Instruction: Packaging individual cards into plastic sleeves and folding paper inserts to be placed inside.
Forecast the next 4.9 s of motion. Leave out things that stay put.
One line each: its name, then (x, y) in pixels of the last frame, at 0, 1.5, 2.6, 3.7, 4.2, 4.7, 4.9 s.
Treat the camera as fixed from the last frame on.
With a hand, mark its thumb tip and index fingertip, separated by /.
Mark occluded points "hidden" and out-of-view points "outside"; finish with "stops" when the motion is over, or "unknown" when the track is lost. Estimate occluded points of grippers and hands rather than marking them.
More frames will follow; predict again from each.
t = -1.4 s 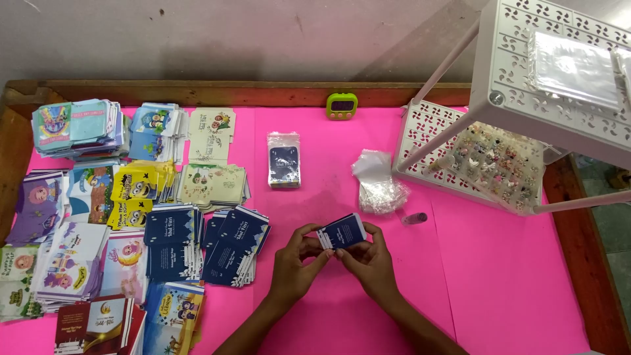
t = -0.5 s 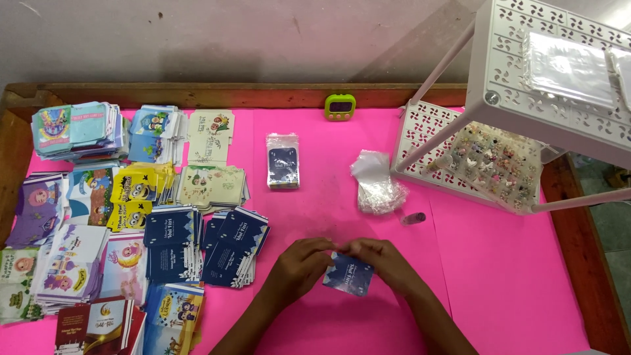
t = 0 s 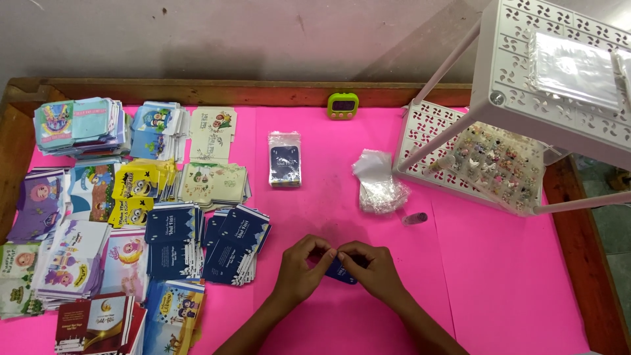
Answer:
navy Idul Fitri paper envelope: (341, 270) (325, 252) (341, 230) (345, 275) (344, 277) (336, 265) (333, 262)
left hand: (334, 251)/(331, 252) (309, 233)/(309, 235) (328, 248)/(328, 243) (336, 255)/(339, 247) (335, 255)/(339, 249) (327, 246)/(327, 243) (319, 239)/(319, 243)
right hand: (340, 255)/(336, 257) (356, 241)/(349, 236) (355, 243)/(368, 226) (342, 253)/(342, 257) (341, 253)/(341, 256) stops

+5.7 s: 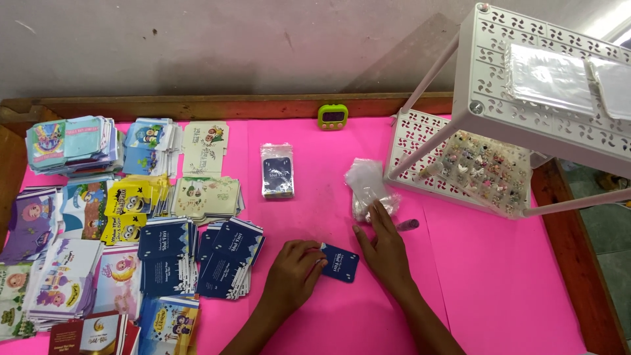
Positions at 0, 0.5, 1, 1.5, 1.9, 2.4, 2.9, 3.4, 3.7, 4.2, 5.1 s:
navy Idul Fitri paper envelope: (337, 263) (329, 262) (336, 262) (338, 257) (330, 263) (331, 260) (320, 248) (324, 243) (325, 243) (329, 245) (332, 243)
clear plastic sleeve: (370, 190) (325, 225) (301, 236) (302, 235) (306, 239) (309, 237) (322, 249) (327, 246) (330, 247) (334, 248) (338, 247)
left hand: (324, 261)/(323, 254) (322, 258)/(309, 230) (301, 242)/(295, 226) (304, 242)/(298, 225) (312, 246)/(304, 228) (318, 253)/(313, 233) (318, 253)/(311, 233) (304, 245)/(305, 240) (312, 249)/(312, 242) (315, 253)/(315, 243) (317, 255)/(317, 247)
right hand: (357, 230)/(371, 205) (328, 273)/(326, 245) (331, 275)/(342, 247) (346, 255)/(352, 249) (337, 261)/(342, 255) (340, 260)/(343, 249) (340, 259)/(338, 254) (343, 256)/(342, 252) (345, 257)/(343, 245) (345, 256)/(343, 250) (345, 257)/(349, 252)

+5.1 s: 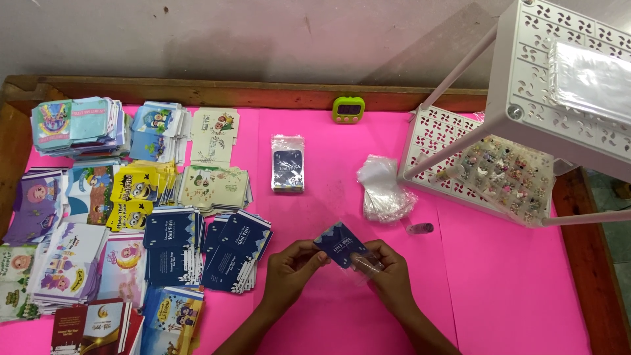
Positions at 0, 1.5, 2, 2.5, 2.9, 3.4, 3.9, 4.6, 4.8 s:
navy Idul Fitri paper envelope: (340, 245) (332, 259) (338, 245) (343, 248) (349, 263) (349, 255) (348, 250) (349, 252) (345, 255)
clear plastic sleeve: (346, 249) (335, 260) (339, 242) (344, 244) (351, 259) (352, 252) (352, 248) (353, 250) (349, 253)
left hand: (324, 257)/(325, 249) (314, 248)/(317, 245) (335, 264)/(325, 254) (328, 256)/(327, 255) (333, 264)/(334, 261) (343, 279)/(336, 250) (338, 269)/(334, 251) (330, 262)/(327, 247) (328, 261)/(327, 254)
right hand: (353, 259)/(357, 254) (347, 266)/(352, 263) (352, 259)/(348, 248) (355, 257)/(354, 254) (364, 252)/(363, 238) (368, 247)/(370, 237) (369, 246)/(372, 239) (369, 247)/(371, 239) (365, 250)/(367, 242)

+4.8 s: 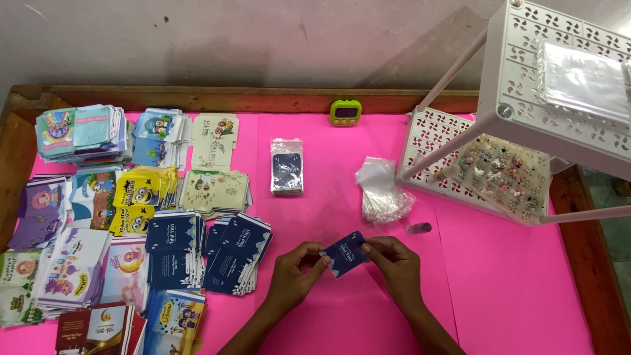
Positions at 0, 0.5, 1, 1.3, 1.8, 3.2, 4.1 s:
left hand: (328, 260)/(327, 253) (324, 257)/(324, 252) (321, 254)/(323, 251) (322, 254)/(323, 253) (332, 267)/(329, 267) (335, 264)/(334, 265) (340, 276)/(333, 272)
right hand: (365, 249)/(366, 241) (360, 254)/(368, 231) (352, 260)/(351, 255) (351, 261)/(351, 256) (349, 265)/(355, 240) (358, 253)/(352, 239) (373, 245)/(372, 239)

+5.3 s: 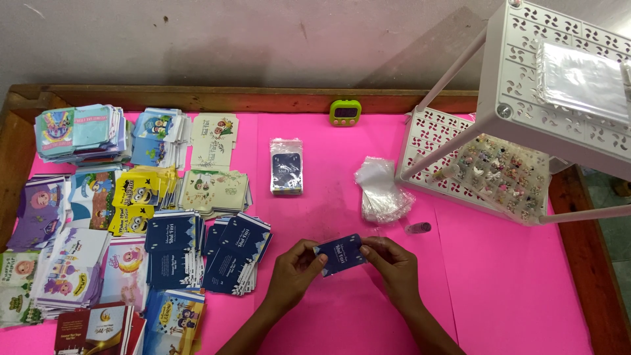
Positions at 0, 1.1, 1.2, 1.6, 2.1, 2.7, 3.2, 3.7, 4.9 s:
navy Idul Fitri paper envelope: (340, 254) (341, 273) (340, 273) (337, 274) (347, 286) (339, 263) (336, 249) (341, 245) (303, 178)
clear plastic sleeve: (345, 253) (346, 274) (345, 274) (342, 275) (351, 288) (345, 263) (339, 245) (341, 240) (303, 174)
left hand: (326, 258)/(324, 255) (329, 263)/(328, 263) (328, 264)/(327, 264) (328, 265)/(327, 263) (338, 274)/(337, 271) (324, 259)/(323, 256) (324, 259)/(313, 257) (328, 260)/(327, 255) (321, 263)/(322, 256)
right hand: (364, 251)/(362, 239) (357, 253)/(353, 254) (363, 249)/(358, 247) (349, 259)/(347, 257) (347, 265)/(344, 263) (384, 241)/(378, 254) (346, 261)/(350, 265) (342, 265)/(342, 254) (313, 201)/(320, 197)

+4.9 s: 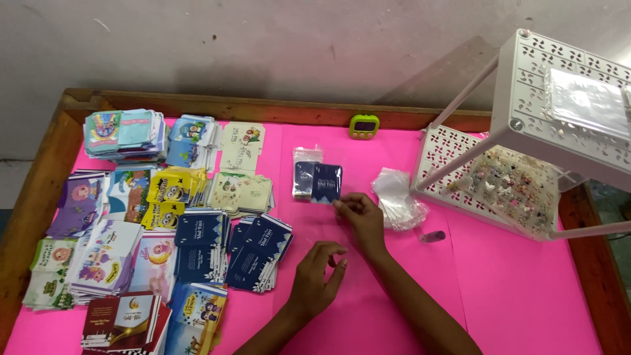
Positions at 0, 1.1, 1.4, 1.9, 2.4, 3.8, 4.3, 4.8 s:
navy Idul Fitri paper envelope: (326, 183) (306, 178) stops
clear plastic sleeve: (326, 179) (307, 173) stops
unfolded navy paper envelope with white back: (258, 251) (258, 251) (258, 251) (258, 251) (258, 251) (256, 253) (334, 265) (346, 287)
left hand: (344, 260)/(344, 253) (344, 260)/(347, 251) (344, 260)/(346, 252) (346, 261)/(348, 253) (346, 262)/(349, 254) (294, 241)/(284, 223) (311, 245)/(311, 240) (348, 260)/(346, 249)
right hand: (335, 204)/(341, 202) (323, 190)/(325, 188) (307, 200)/(302, 187) (314, 201)/(303, 194) (312, 204)/(302, 195) (352, 268)/(352, 250) (367, 261)/(363, 246) (363, 265)/(360, 271)

